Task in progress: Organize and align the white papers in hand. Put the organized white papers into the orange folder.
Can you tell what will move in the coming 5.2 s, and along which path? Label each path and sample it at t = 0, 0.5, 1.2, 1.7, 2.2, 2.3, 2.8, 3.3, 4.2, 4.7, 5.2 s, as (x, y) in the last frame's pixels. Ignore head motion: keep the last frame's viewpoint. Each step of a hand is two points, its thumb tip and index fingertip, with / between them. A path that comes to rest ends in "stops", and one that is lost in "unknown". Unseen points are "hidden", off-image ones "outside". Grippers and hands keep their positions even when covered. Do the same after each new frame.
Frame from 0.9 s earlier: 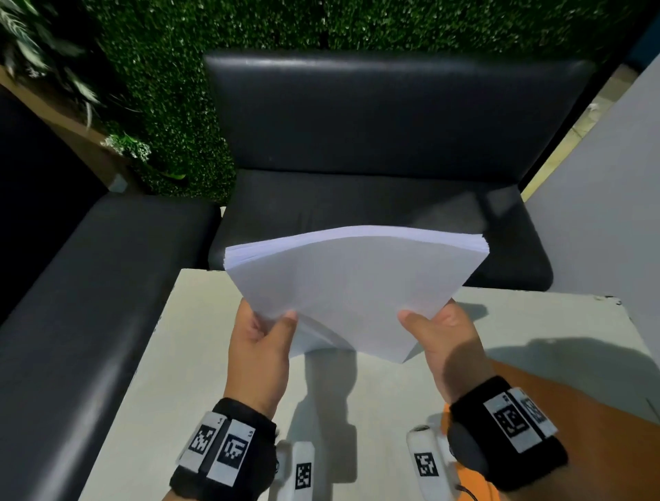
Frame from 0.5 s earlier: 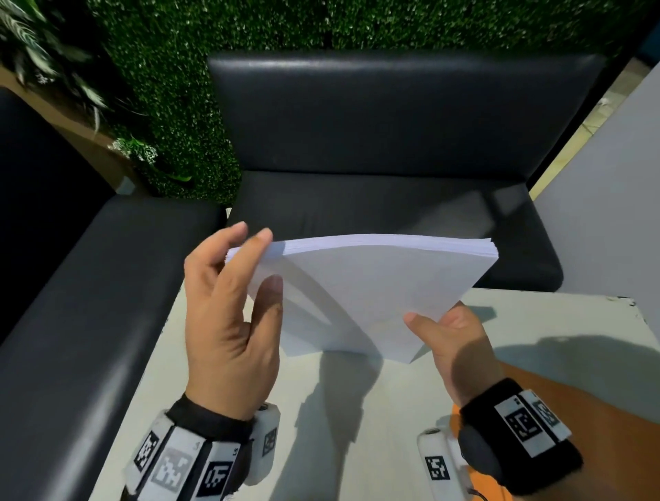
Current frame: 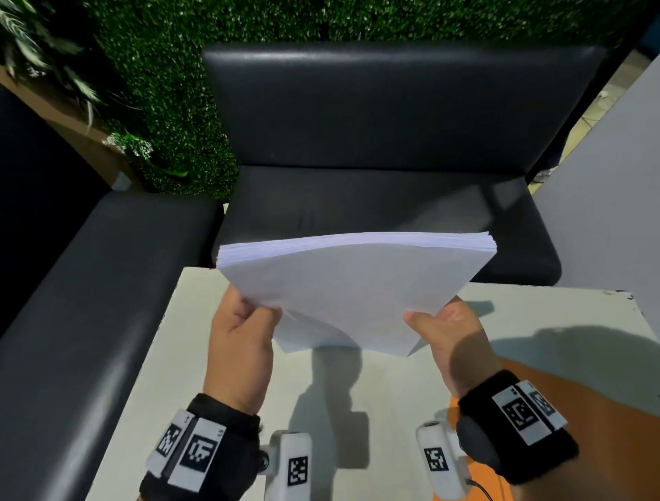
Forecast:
stack of white papers: (353, 292) (350, 291) (375, 337) (526, 319) outside outside outside (437, 397) (432, 412) (474, 418) hidden
orange folder: (590, 439) (590, 439) (590, 439) (590, 439) (590, 439) (590, 439) outside (325, 402) (335, 404) (403, 412) (437, 427)
left hand: (282, 311)/(287, 272) (293, 319)/(299, 296) (311, 349)/(293, 342) (392, 417)/(363, 412) outside/(434, 468) outside/(436, 470) (440, 466)/(441, 463) (237, 401)/(219, 410) (270, 387)/(248, 413) (373, 433)/(360, 433) (393, 465)/(373, 447)
right hand: (404, 311)/(397, 292) (404, 321)/(397, 314) (436, 354)/(424, 324) (600, 369)/(590, 343) outside outside outside (498, 412)/(487, 384) (488, 425)/(477, 390) (495, 438)/(477, 407) (492, 419)/(492, 427)

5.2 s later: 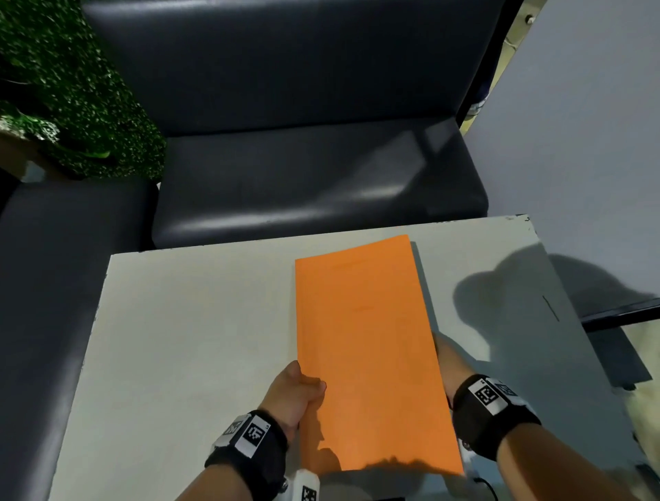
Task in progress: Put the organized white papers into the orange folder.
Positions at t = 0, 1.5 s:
orange folder: (371, 356) (168, 341)
left hand: (328, 393)/(312, 382) (132, 383)/(114, 382)
right hand: (409, 341)/(407, 346) (415, 375)/(414, 375)

